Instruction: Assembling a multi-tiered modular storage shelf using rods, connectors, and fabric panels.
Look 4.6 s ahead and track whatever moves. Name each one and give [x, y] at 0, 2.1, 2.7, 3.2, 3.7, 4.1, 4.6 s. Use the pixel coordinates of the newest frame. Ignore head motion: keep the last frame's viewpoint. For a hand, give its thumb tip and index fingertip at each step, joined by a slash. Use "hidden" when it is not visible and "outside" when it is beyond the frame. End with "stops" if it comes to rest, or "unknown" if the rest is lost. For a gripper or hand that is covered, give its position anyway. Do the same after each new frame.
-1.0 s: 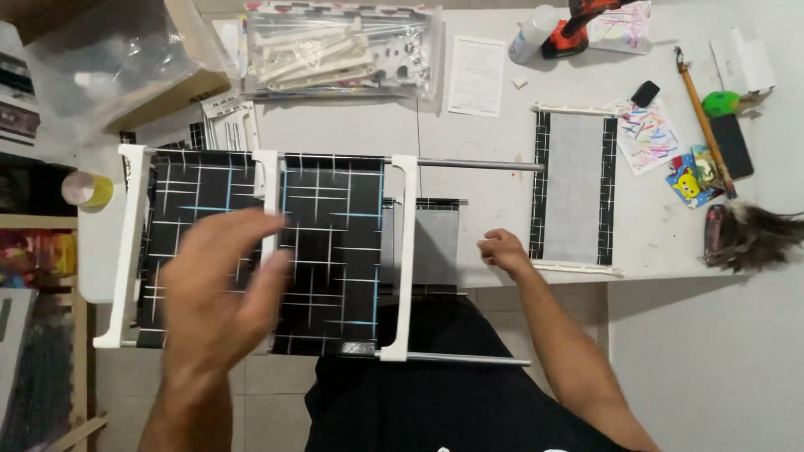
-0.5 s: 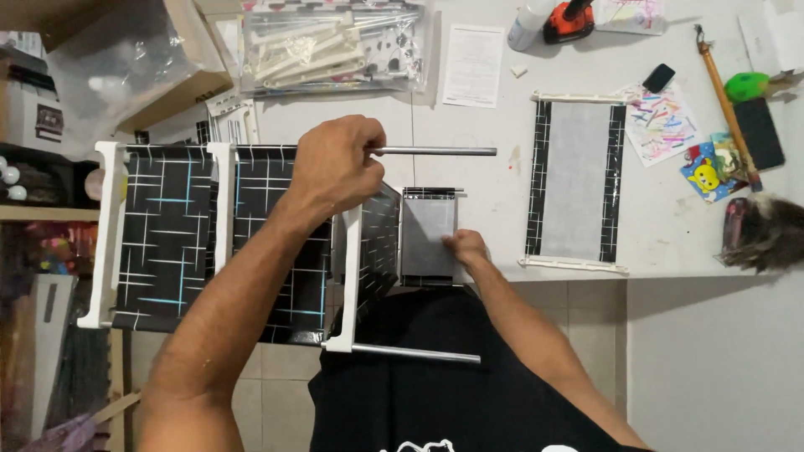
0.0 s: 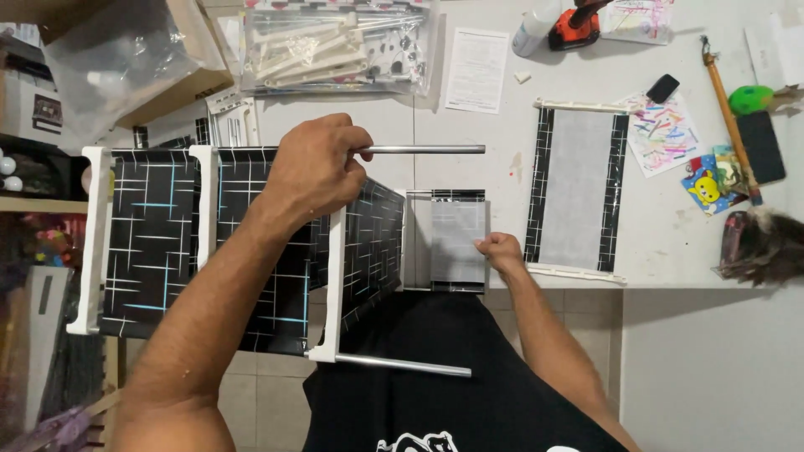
black fabric shelf unit with white frames: [239, 249] [436, 228] [273, 235] [245, 262] [225, 281] [233, 260] [221, 254]
small gray fabric panel with black edges: [457, 241] [175, 170] [166, 183] stops
silver metal rod: [404, 365] hidden [400, 341] [448, 338] hidden hidden hidden
silver metal rod: [425, 149] [425, 149] [425, 149] [425, 149] [436, 133] [451, 134] [445, 142]
left hand: [346, 161]/[364, 163] [164, 169]/[140, 164] [25, 306]/[20, 290] [391, 347]/[385, 317] [395, 352]/[400, 324] [393, 205]/[373, 152] [386, 207]/[369, 147]
right hand: [476, 244]/[481, 249] [571, 271]/[582, 247] [384, 331]/[401, 335] [406, 320]/[427, 318] [432, 171]/[436, 164] [397, 144]/[405, 140] [386, 160]/[394, 153]

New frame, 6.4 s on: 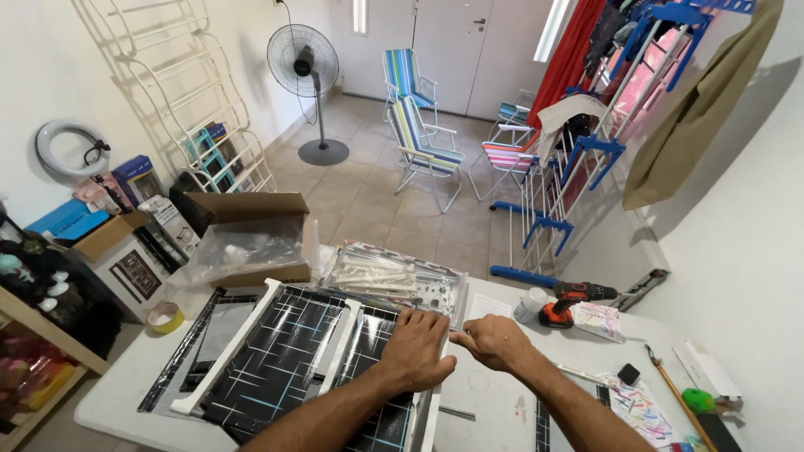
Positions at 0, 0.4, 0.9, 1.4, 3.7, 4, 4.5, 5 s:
black fabric shelf unit with white frames: [320, 370] [319, 372] [322, 368] [324, 366] [301, 376] [353, 376] [406, 383] [438, 378]
silver metal rod: [500, 343] [503, 345] [508, 341] [511, 343] [525, 441] [538, 368] [520, 304] [509, 250]
left hand: [451, 358]/[445, 330] [452, 358]/[445, 329] [452, 357]/[447, 331] [451, 357]/[447, 331] [436, 326]/[433, 325] [399, 312]/[409, 313] [334, 378]/[348, 378] outside
right hand: [449, 333]/[476, 344] [451, 339]/[456, 338] [447, 339]/[467, 335] [449, 336]/[482, 346] [508, 447]/outside [515, 369]/[526, 368] [502, 301]/[504, 303] [482, 258]/[489, 255]

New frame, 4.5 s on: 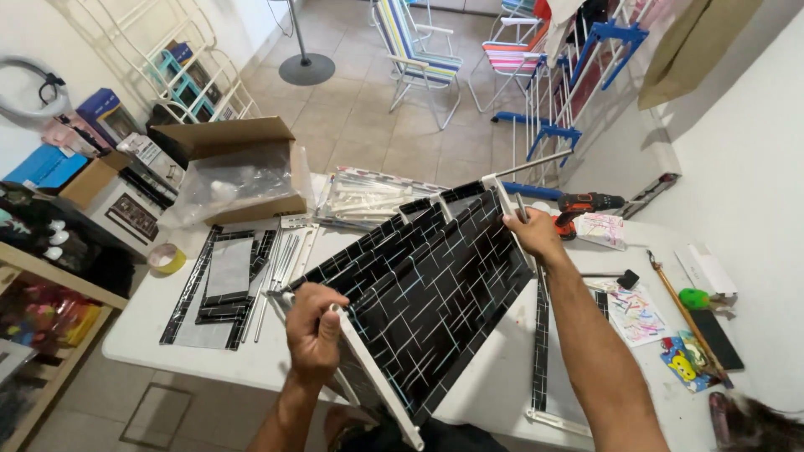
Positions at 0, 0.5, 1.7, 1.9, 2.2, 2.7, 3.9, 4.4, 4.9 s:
black fabric shelf unit with white frames: [408, 308] [439, 302] [431, 284] [430, 279] [420, 277] [393, 292] [385, 308] [382, 308] [377, 298]
silver metal rod: [525, 220] [512, 163] hidden hidden hidden hidden hidden hidden hidden
silver metal rod: [534, 163] [534, 163] [626, 331] [628, 346] [636, 356] [596, 370] [577, 385] hidden hidden
left hand: [331, 312]/[346, 310] outside/[451, 407] [530, 332]/[519, 289] [540, 350]/[528, 313] [566, 363]/[536, 328] [543, 385]/[519, 365] [517, 404]/[508, 385] [520, 377]/[506, 372] [511, 355]/[505, 348]
right hand: [505, 218]/[508, 220] [483, 174]/[491, 170] [560, 330]/[593, 324] [570, 346]/[599, 339] [565, 352]/[591, 353] [549, 380]/[569, 382] [558, 409]/[561, 402] unknown

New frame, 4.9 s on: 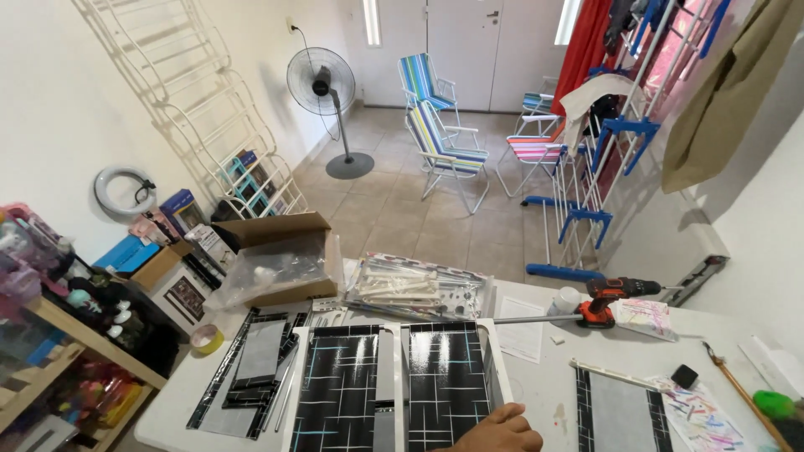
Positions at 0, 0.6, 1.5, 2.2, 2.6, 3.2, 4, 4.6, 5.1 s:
black fabric shelf unit with white frames: [396, 389] [352, 400] [380, 421] [383, 423] [388, 421] [390, 425] [390, 421] [387, 409] [387, 410]
silver metal rod: [538, 319] [538, 319] [504, 343] [509, 347] [523, 352] [522, 367] [535, 365] [594, 336] [437, 290]
left hand: outside outside [484, 379]/[478, 350] [482, 374]/[479, 346] [490, 376]/[482, 350] [493, 372]/[489, 361] [484, 357]/[481, 365] [482, 342]/[485, 336] [411, 298]/[465, 302]
right hand: outside [717, 446]/outside [504, 348]/[516, 350] [529, 360]/[534, 369] [542, 363]/[546, 362] [551, 373]/[574, 393] [562, 382]/[579, 404] [648, 332]/[648, 346] [517, 256]/[500, 259]

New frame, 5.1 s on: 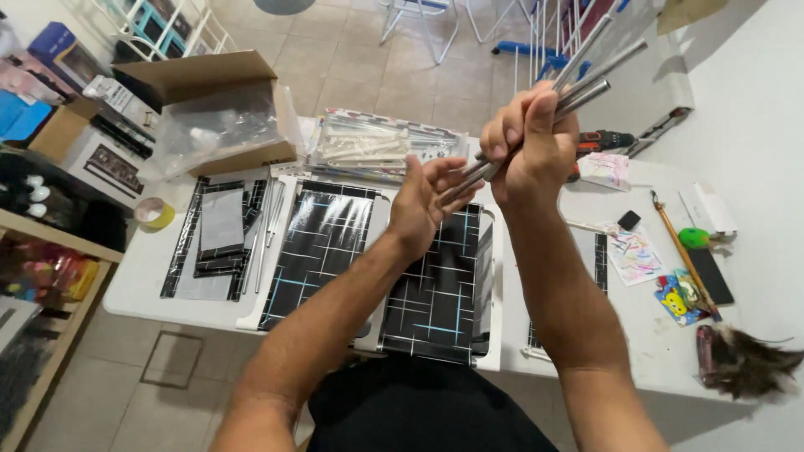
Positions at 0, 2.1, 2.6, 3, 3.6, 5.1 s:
black fabric shelf unit with white frames: [379, 274] [379, 274] [379, 274] [369, 281] [396, 302] [414, 278]
left hand: [405, 158]/[464, 160] [270, 221]/[269, 212] [244, 214]/[249, 211] [460, 226]/[457, 207] [487, 261]/[472, 270] [470, 320]/[469, 311]
right hand: [552, 98]/[525, 104] [559, 372]/[541, 367] [496, 231]/[510, 209] [480, 213]/[468, 225] [486, 258]/[494, 275] [524, 128]/[537, 143]

